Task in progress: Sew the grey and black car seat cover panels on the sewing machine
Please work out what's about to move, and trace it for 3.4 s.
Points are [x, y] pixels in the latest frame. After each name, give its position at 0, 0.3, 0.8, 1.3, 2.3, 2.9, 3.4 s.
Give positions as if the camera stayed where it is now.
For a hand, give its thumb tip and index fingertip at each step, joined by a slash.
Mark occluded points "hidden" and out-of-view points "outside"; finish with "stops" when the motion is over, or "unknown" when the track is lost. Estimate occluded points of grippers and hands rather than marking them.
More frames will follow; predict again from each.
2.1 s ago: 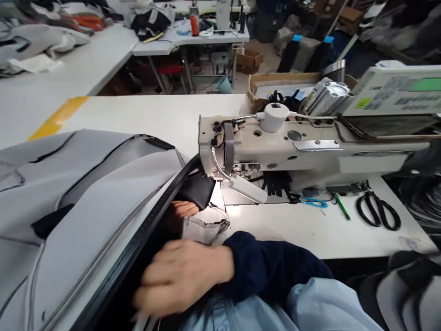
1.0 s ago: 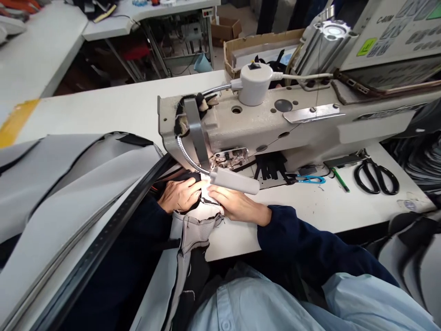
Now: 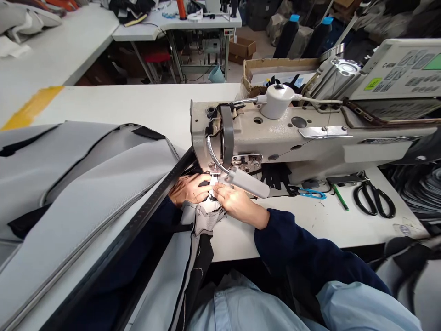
grey and black car seat cover: [107, 198] [117, 192] [109, 194] [103, 184] [119, 164] [120, 156] [104, 163]
left hand: [207, 189]/[209, 189] [207, 195]/[213, 195] [207, 194]/[213, 196] [167, 165]/[189, 160] [206, 189]/[210, 190] [202, 176]/[210, 179] unknown
right hand: [221, 198]/[209, 195] [226, 209]/[213, 199] [223, 208]/[219, 208] [221, 200]/[213, 198] [214, 202]/[213, 193] [205, 208]/[206, 186] [206, 208]/[208, 187]

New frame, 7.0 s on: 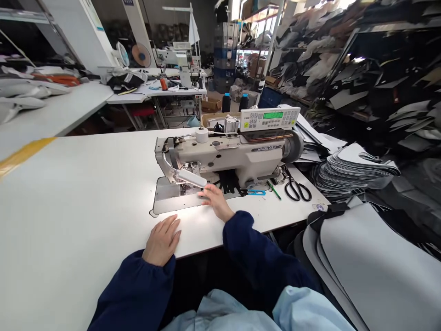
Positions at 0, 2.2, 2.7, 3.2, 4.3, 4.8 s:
clear oil bottle with black cap: hidden hidden hidden [252, 237] [195, 215] [196, 215]
right hand: [203, 190]/[205, 190] [283, 136]/[280, 145] unknown

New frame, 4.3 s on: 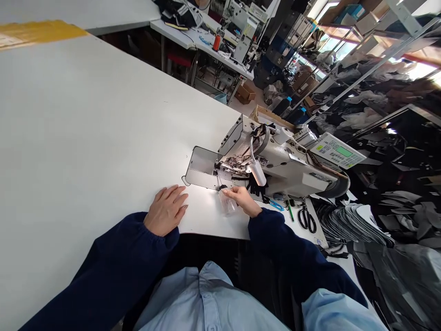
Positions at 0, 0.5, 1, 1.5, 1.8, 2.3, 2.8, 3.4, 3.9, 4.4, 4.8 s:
clear oil bottle with black cap: [228, 201] [230, 202] [230, 199] [229, 203] [234, 216] [240, 193] [239, 188] [239, 196] [251, 210] [339, 183] [312, 191]
left hand: [184, 203]/[187, 197] [184, 202]/[187, 196] [184, 202]/[188, 198] [183, 203]/[187, 198] [190, 204]/[194, 199] [192, 204]/[196, 202] [193, 204]/[196, 203] [193, 204]/[195, 203] [192, 203]/[194, 200] [182, 164]/[184, 162] [187, 161]/[189, 160]
right hand: [221, 189]/[232, 196] [221, 190]/[235, 196] [221, 188]/[234, 194] [220, 195]/[232, 197] [227, 212]/[233, 208] [233, 190]/[240, 189] [232, 191]/[238, 187] [232, 198]/[239, 194] [244, 214]/[245, 197] [340, 174]/[323, 165] [302, 189]/[293, 178]

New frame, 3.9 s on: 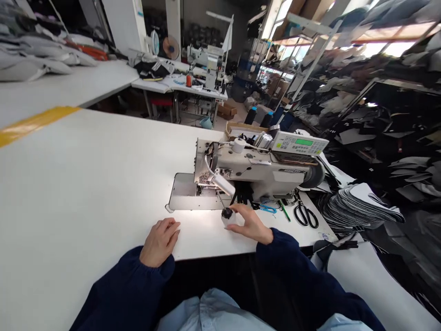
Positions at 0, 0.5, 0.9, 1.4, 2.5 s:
clear oil bottle with black cap: [232, 221] [290, 175] [276, 188] [271, 192] [261, 190]
left hand: [176, 227]/[181, 224] [165, 192]/[168, 190] [170, 189]/[172, 187] [173, 189]/[177, 188] [177, 190]/[182, 191]
right hand: [225, 226]/[226, 209] [284, 167]/[276, 162] [265, 188]/[260, 180] [256, 194]/[255, 188] [244, 185]/[254, 189]

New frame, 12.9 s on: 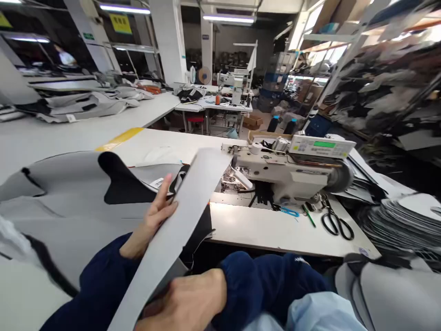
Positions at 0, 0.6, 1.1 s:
grey and black seat cover with white label: [90, 211] [116, 198] [128, 199]
long grey panel with black edge strip: [176, 230] [183, 240] [178, 243]
left hand: [181, 198]/[178, 175] [184, 202]/[189, 195] [202, 185]/[208, 182]
right hand: outside/[152, 327] [207, 210]/[204, 207] [201, 218]/[201, 215]

